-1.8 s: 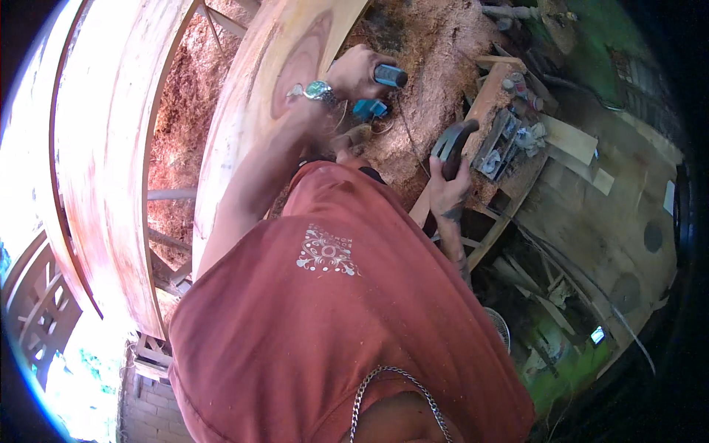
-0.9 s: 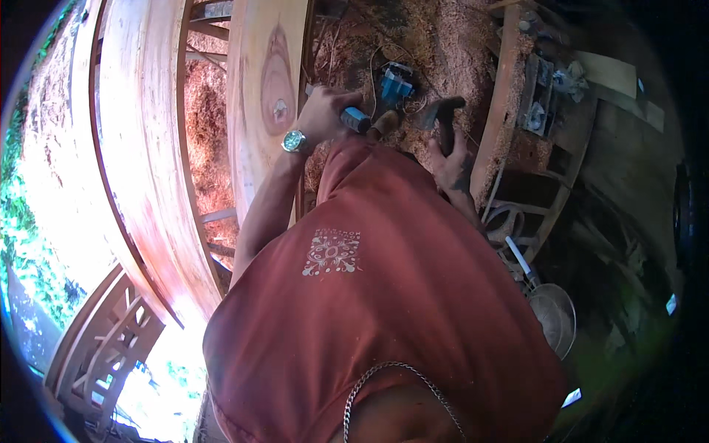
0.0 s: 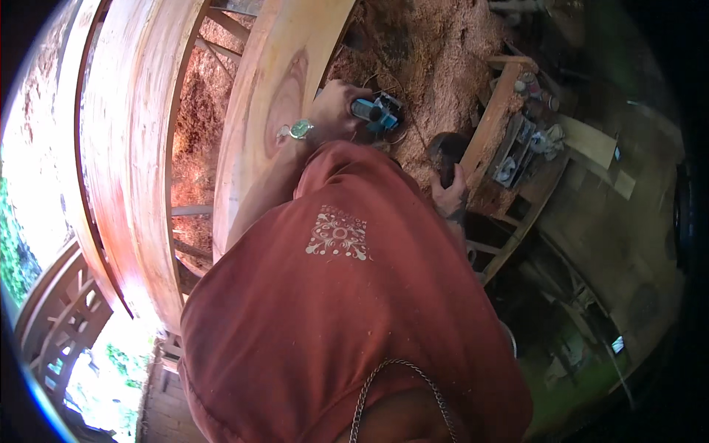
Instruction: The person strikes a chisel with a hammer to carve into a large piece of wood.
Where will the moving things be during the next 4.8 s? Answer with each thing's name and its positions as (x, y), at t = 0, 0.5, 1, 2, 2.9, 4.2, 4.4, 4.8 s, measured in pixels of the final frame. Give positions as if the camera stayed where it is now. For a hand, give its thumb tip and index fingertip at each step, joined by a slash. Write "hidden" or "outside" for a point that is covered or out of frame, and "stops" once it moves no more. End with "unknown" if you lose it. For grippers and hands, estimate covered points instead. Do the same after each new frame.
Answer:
chisel with blue and black handle: (363, 109) (343, 103) (365, 115) (353, 93) (371, 93) (383, 90) (382, 88) (371, 77)
claw hammer with wooden handle: (446, 161) (364, 127) (441, 128) (375, 110) (449, 136) (441, 125) (443, 124) (500, 182)
left hand: (363, 125)/(366, 106) (353, 109)/(347, 99) (363, 123)/(361, 110) (359, 103)/(355, 91) (365, 105)/(369, 88) (374, 99)/(378, 84) (374, 96)/(375, 81) (369, 89)/(368, 74)
right hand: (430, 171)/(446, 164) (375, 143)/(381, 132) (424, 137)/(435, 128) (392, 133)/(393, 124) (429, 141)/(440, 130) (425, 133)/(438, 126) (425, 132)/(438, 125) (424, 126)/(429, 135)

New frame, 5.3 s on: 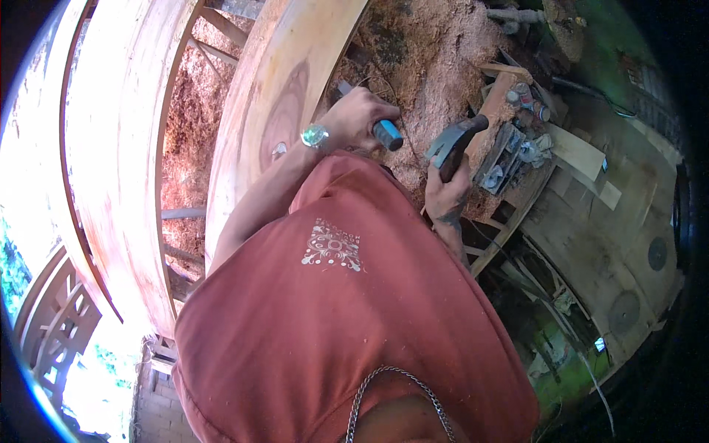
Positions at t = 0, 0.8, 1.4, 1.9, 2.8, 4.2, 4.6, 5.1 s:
chisel with blue and black handle: (385, 133) (368, 80) (385, 95) (375, 72) (394, 79) (386, 52) (405, 83) (408, 53)
claw hammer with wooden handle: (453, 151) (503, 186) (454, 152) (507, 187) (458, 148) (519, 158) (455, 120) (471, 145)
left hand: (375, 136)/(380, 122) (374, 93)/(375, 80) (375, 108)/(382, 89) (382, 88)/(379, 75) (387, 89)/(391, 74) (392, 65)/(386, 53) (394, 93)/(409, 73) (403, 64)/(406, 48)
right hand: (434, 158)/(445, 151) (445, 137)/(442, 147) (437, 162)/(444, 159) (456, 144)/(461, 147) (442, 156)/(454, 150) (468, 116)/(469, 120) (438, 130)/(449, 122) (454, 150)/(462, 151)

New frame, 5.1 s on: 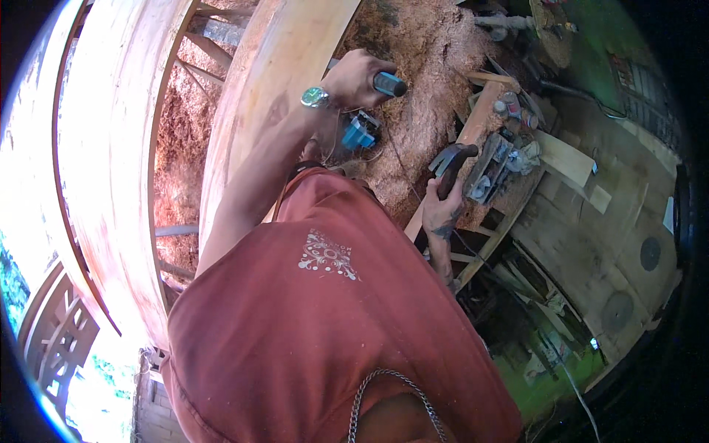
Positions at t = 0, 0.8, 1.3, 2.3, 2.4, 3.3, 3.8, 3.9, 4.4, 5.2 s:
chisel with blue and black handle: (387, 83) (370, 86) (389, 69) (391, 72) (393, 65) (381, 72) (388, 61) (387, 60) (390, 67) (400, 38)
claw hammer with wooden handle: (451, 172) (410, 111) (453, 159) (456, 177) (460, 176) (445, 96) (468, 76) (491, 93) (446, 101) (506, 112)
left hand: (381, 95)/(385, 78) (374, 100)/(377, 81) (387, 79)/(384, 67) (386, 83)/(391, 68) (389, 77)/(393, 62) (381, 77)/(383, 65) (389, 66)/(384, 55) (387, 65)/(383, 54) (390, 76)/(391, 61) (398, 48)/(395, 36)
right hand: (434, 178)/(442, 177) (406, 134)/(415, 123) (436, 167)/(444, 166) (438, 185)/(449, 183) (441, 184)/(452, 182) (443, 111)/(450, 101) (462, 89)/(469, 83) (461, 91)/(468, 86) (435, 110)/(446, 102) (462, 80)/(470, 80)

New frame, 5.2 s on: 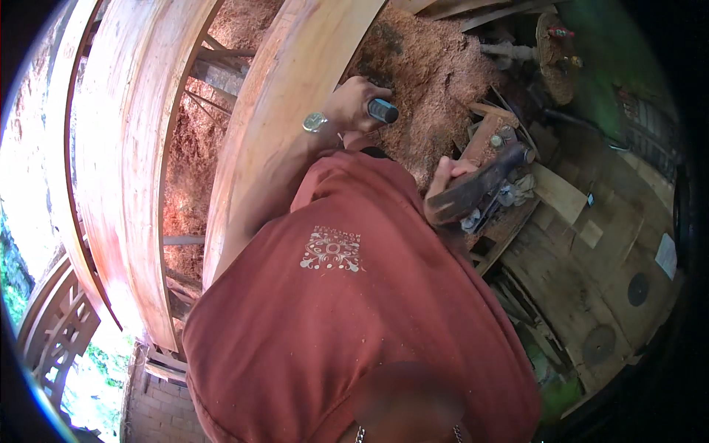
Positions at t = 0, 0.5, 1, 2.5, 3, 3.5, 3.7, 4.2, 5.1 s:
chisel with blue and black handle: (380, 110) (385, 115) (388, 99) (376, 110) (369, 86) (382, 116) (388, 108) (386, 77) (398, 88)
claw hammer with wooden handle: (471, 190) (434, 146) (459, 146) (444, 140) (395, 119) (444, 149) (454, 155) (450, 130) (459, 138)
left hand: (377, 120)/(376, 107) (379, 123)/(378, 110) (385, 111)/(385, 98) (381, 118)/(378, 106) (384, 102)/(372, 90) (380, 125)/(388, 111) (383, 114)/(391, 102) (397, 88)/(390, 77) (392, 95)/(397, 81)
right hand: (432, 158)/(442, 156) (422, 158)/(432, 153) (439, 152)/(449, 143) (434, 153)/(444, 146) (410, 136)/(421, 122) (435, 162)/(444, 156) (443, 166)/(452, 163) (440, 146)/(451, 144) (446, 147)/(454, 145)

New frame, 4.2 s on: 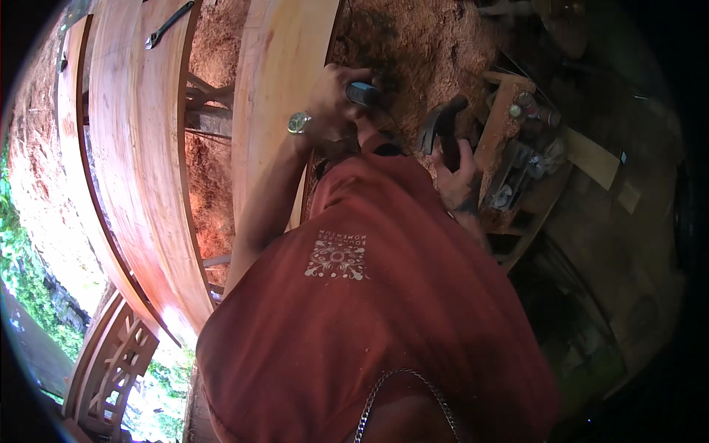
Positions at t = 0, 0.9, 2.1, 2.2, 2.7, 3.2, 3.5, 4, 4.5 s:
chisel with blue and black handle: (360, 93) (378, 98) (356, 83) (366, 102) (385, 82) (370, 70) (369, 75) (357, 78) (394, 78)
claw hammer with wooden handle: (445, 131) (460, 134) (383, 100) (394, 111) (467, 121) (393, 91) (467, 129) (399, 98) (474, 115)
left hand: (374, 102)/(364, 92) (374, 107)/(375, 92) (371, 99)/(370, 82) (374, 112)/(375, 94) (379, 93)/(381, 76) (377, 84)/(377, 64) (372, 89)/(370, 72) (367, 90)/(365, 75) (389, 85)/(385, 72)
right hand: (436, 151)/(450, 145) (447, 147)/(456, 143) (397, 123)/(403, 108) (405, 133)/(411, 118) (454, 132)/(462, 124) (401, 111)/(412, 105) (442, 126)/(452, 117) (406, 122)/(415, 107) (461, 129)/(470, 122)

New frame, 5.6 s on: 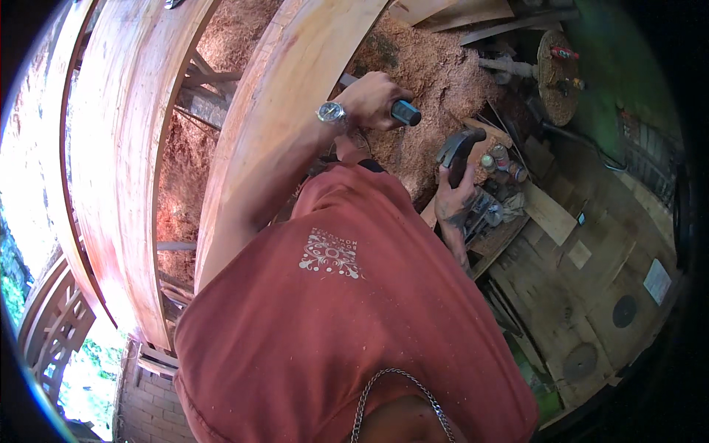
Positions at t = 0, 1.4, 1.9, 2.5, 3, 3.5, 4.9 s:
chisel with blue and black handle: (403, 112) (399, 100) (414, 123) (412, 112) (393, 87) (386, 123) (395, 80)
claw hammer with wooden handle: (460, 158) (515, 182) (505, 169) (499, 174) (519, 188) (435, 135) (524, 199)
left hand: (394, 119)/(401, 104) (394, 109)/(395, 95) (400, 125)/(404, 113) (397, 119)/(403, 102) (394, 102)/(395, 86) (381, 126)/(385, 111) (397, 95)/(396, 78)
right hand: (443, 165)/(456, 161) (485, 148)/(496, 158) (485, 146)/(491, 157) (479, 151)/(486, 159) (496, 156)/(501, 164) (425, 149)/(436, 144) (508, 159)/(507, 165)

